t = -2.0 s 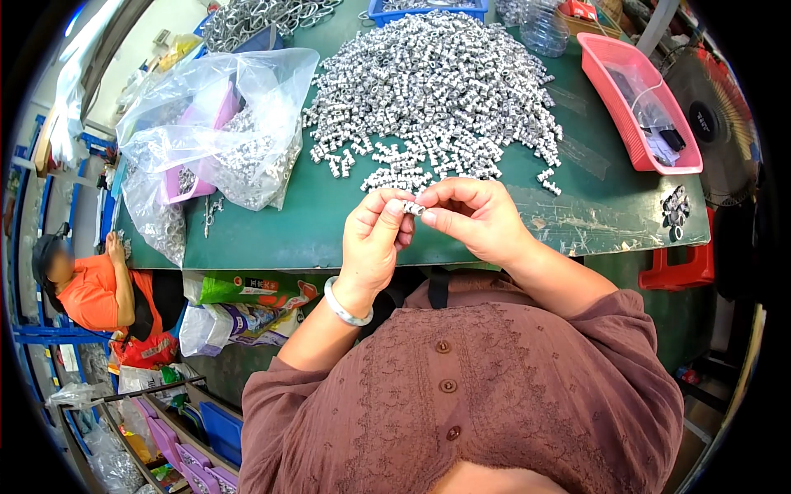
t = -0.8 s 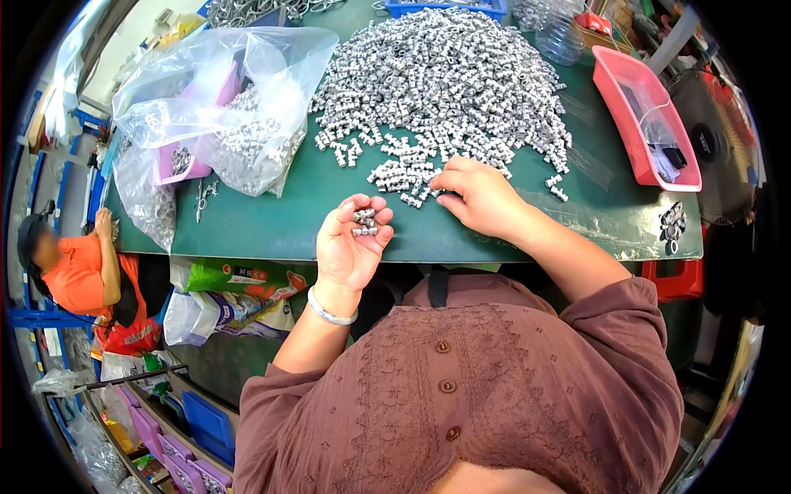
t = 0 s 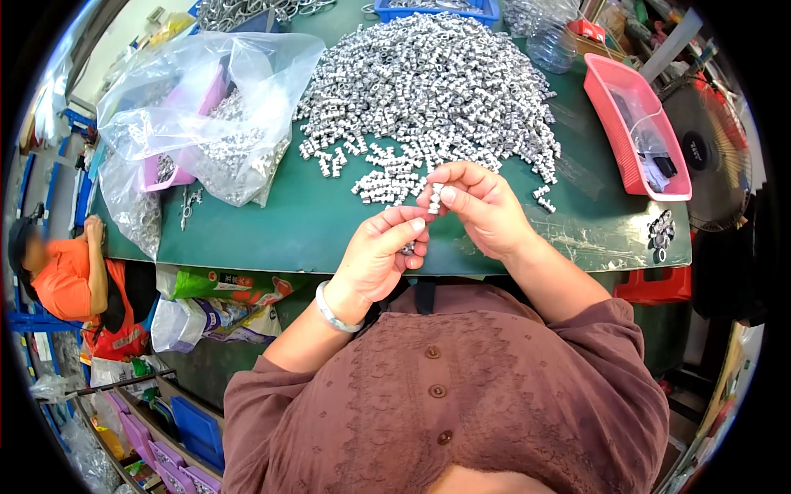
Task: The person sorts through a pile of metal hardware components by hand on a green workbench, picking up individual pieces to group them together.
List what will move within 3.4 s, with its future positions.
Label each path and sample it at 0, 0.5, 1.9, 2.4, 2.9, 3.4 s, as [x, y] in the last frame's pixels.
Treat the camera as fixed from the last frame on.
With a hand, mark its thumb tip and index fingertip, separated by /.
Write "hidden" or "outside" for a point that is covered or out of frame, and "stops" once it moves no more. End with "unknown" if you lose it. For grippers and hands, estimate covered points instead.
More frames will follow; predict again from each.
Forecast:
handful of silver metal fittings: [407, 247] [411, 236] [397, 240] [413, 247] [401, 238] [394, 235]
small silver metal fitting: hidden hidden [429, 208] [435, 216] [411, 212] [400, 210]
left hand: [418, 222]/[427, 217] [417, 205]/[430, 208] [400, 211]/[408, 206] [416, 218]/[430, 207] [395, 203]/[412, 202] [388, 202]/[404, 201]
right hand: [445, 190]/[430, 180] [456, 194]/[448, 184] [445, 215]/[449, 209] [450, 215]/[448, 208] [458, 202]/[457, 196] [449, 200]/[455, 190]

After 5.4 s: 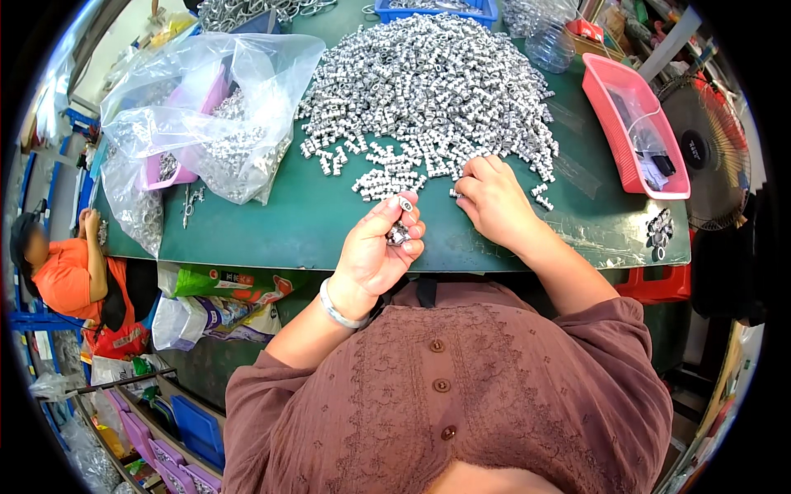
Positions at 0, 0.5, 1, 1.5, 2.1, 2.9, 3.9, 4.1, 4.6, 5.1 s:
handful of silver metal fittings: [397, 233] [402, 236] [400, 236] [405, 241] [395, 234] [410, 229] [407, 238] [404, 236] [413, 240] [419, 223]
small silver metal fitting: [455, 193] [416, 205] [416, 205] [421, 215] hidden hidden hidden hidden hidden hidden
small silver metal fitting: hidden hidden hidden hidden [456, 191] [439, 217] [414, 210] [410, 214] hidden hidden
small silver metal fitting: hidden hidden hidden hidden hidden hidden [464, 194] [464, 195] [467, 197] [450, 208]
left hand: [395, 200]/[409, 200] [397, 195]/[408, 208] [394, 192]/[403, 207] [405, 200]/[410, 212] [388, 205]/[400, 206] [432, 225]/[434, 209] [403, 201]/[417, 206] [402, 205]/[414, 208] [413, 214]/[422, 204] [439, 215]/[442, 200]
right hand: [463, 202]/[463, 193] [427, 214]/[415, 201] [430, 207]/[420, 197] [432, 214]/[429, 209] [469, 195]/[470, 188] [454, 221]/[456, 216] [479, 197]/[475, 188] [477, 198]/[474, 188] [479, 197]/[479, 195] [465, 212]/[468, 203]

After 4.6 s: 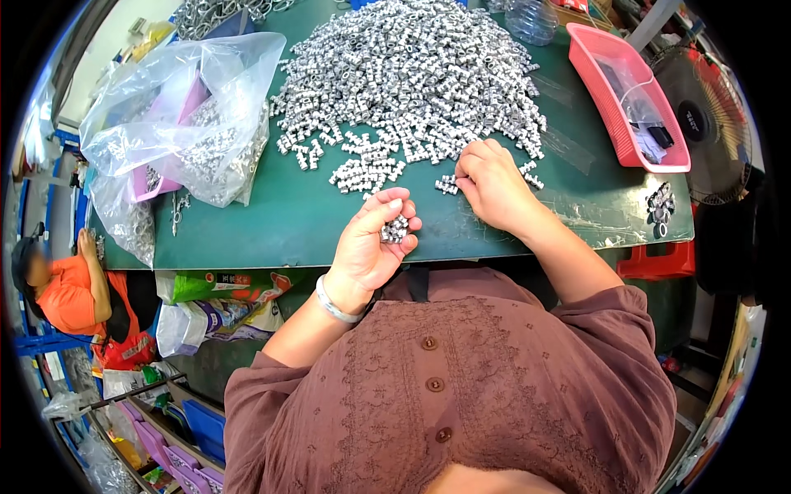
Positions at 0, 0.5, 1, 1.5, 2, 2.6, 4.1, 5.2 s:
handful of silver metal fittings: [394, 230] [398, 212] [401, 223] [397, 217] [394, 214] [399, 225] [399, 218] [395, 226]
small silver metal fitting: [451, 180] [430, 193] [404, 195] hidden hidden hidden hidden hidden
small silver metal fitting: [445, 188] [443, 190] [442, 192] [433, 195] [424, 197] [406, 192] hidden hidden
small silver metal fitting: hidden hidden hidden hidden hidden [462, 172] [435, 199] [398, 206]
left hand: [392, 202]/[401, 191] [418, 202]/[421, 185] [392, 188]/[407, 191] [387, 186]/[405, 186] [422, 209]/[417, 194] [393, 189]/[404, 193] [423, 214]/[422, 201] [389, 192]/[402, 198]
right hand: [464, 180]/[463, 177] [446, 196]/[448, 187] [452, 196]/[451, 185] [443, 193]/[440, 188] [439, 194]/[431, 188] [468, 186]/[466, 168] [444, 205]/[445, 190] [449, 169]/[450, 157]

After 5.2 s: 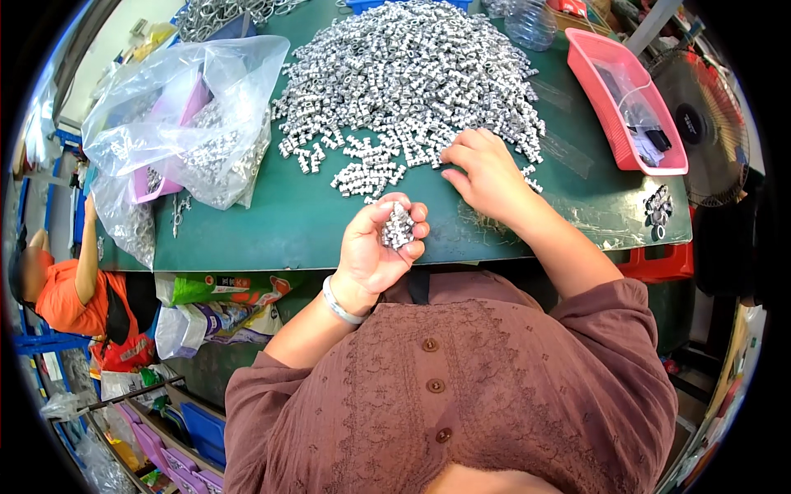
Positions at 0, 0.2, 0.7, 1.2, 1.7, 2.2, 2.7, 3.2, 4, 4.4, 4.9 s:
handful of silver metal fittings: [397, 230] [396, 227] [400, 234] [395, 225] [390, 232] [389, 234] [386, 222] [390, 229] [376, 233] [381, 232] [383, 233]
small silver metal fitting: hidden [437, 160] [428, 173] [420, 194] [394, 198] hidden hidden hidden hidden hidden hidden
small silver metal fitting: hidden hidden hidden hidden [415, 167] [415, 167] [415, 187] [396, 198] [379, 206] hidden hidden
small silver metal fitting: hidden hidden hidden hidden hidden hidden hidden [399, 178] [398, 182] [386, 204] [392, 211]
left hand: [391, 196]/[404, 201] [384, 195]/[399, 200] [407, 207]/[410, 199] [407, 206]/[409, 189] [382, 197]/[395, 194] [382, 209]/[389, 203] [404, 211]/[404, 194] [379, 194]/[391, 191] [364, 195]/[381, 194] [367, 194]/[382, 195] [372, 201]/[385, 205]
right hand: [450, 173]/[450, 161] [437, 169]/[442, 160] [448, 176]/[447, 172] [436, 201]/[434, 187] [440, 186]/[433, 170] [427, 167]/[429, 164] [429, 190]/[426, 180] [421, 207]/[420, 189] [416, 183]/[409, 170] [393, 212]/[388, 199] [402, 213]/[394, 201]

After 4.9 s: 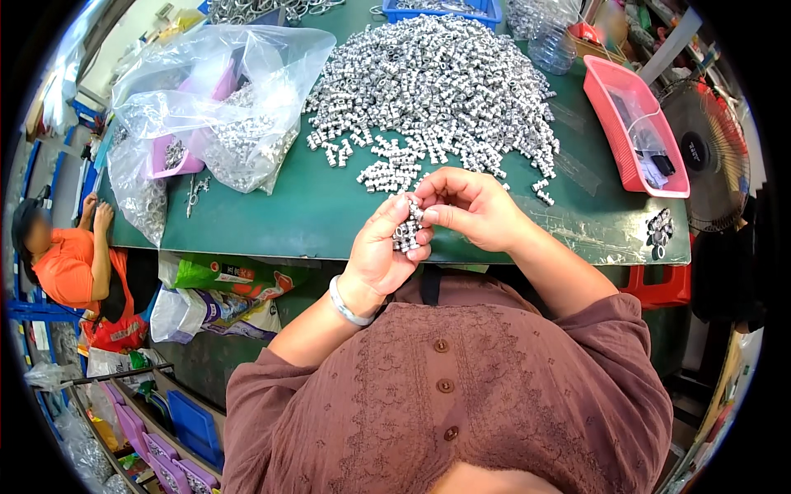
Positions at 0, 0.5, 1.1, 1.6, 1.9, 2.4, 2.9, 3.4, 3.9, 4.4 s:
handful of silver metal fittings: [407, 230] [298, 158] hidden hidden hidden hidden hidden hidden hidden hidden
small silver metal fitting: hidden hidden hidden [409, 175] [413, 181] [394, 186] [387, 201] [391, 206] hidden hidden
left hand: [399, 198]/[411, 203] [287, 118]/[299, 122] [247, 58]/[235, 44] [405, 196]/[397, 175] [396, 181]/[403, 172] [382, 182]/[398, 179] [377, 189]/[390, 186] [418, 199]/[411, 189] [415, 200]/[411, 189] [409, 202]/[404, 191]
right hand: [428, 212]/[420, 200] [439, 181]/[432, 168] [418, 166]/[419, 158] [421, 175]/[418, 171] [426, 185]/[426, 177] [433, 188]/[435, 181] [437, 189]/[434, 180] [428, 191]/[430, 181] [425, 195]/[417, 172] [424, 192]/[420, 182]

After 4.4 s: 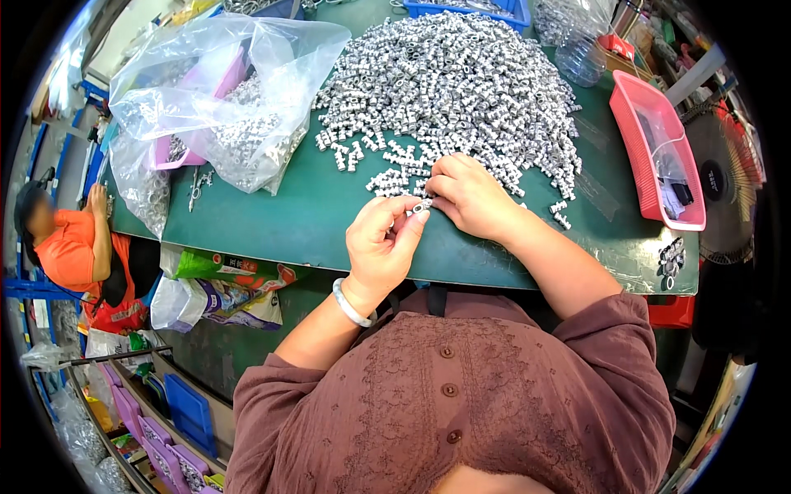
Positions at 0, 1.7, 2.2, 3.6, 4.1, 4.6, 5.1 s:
small silver metal fitting: hidden [426, 209] [423, 201] [391, 192] [385, 190] hidden hidden
small silver metal fitting: hidden hidden hidden [419, 212] [425, 191] [422, 192] [408, 191]
small bunch of silver metal fittings: hidden [398, 218] [390, 222] [386, 217] [381, 215] [398, 207] [401, 219]
left hand: [420, 214]/[416, 203] [392, 185]/[404, 185] [385, 188]/[402, 189] [380, 186]/[394, 188] [377, 188]/[392, 185] [414, 203]/[416, 185] [393, 187]/[407, 186]
right hand: [437, 202]/[434, 191] [434, 218]/[435, 202] [437, 206]/[437, 198] [427, 219]/[431, 211] [437, 196]/[440, 189] [441, 194]/[437, 190] [439, 194]/[435, 193]

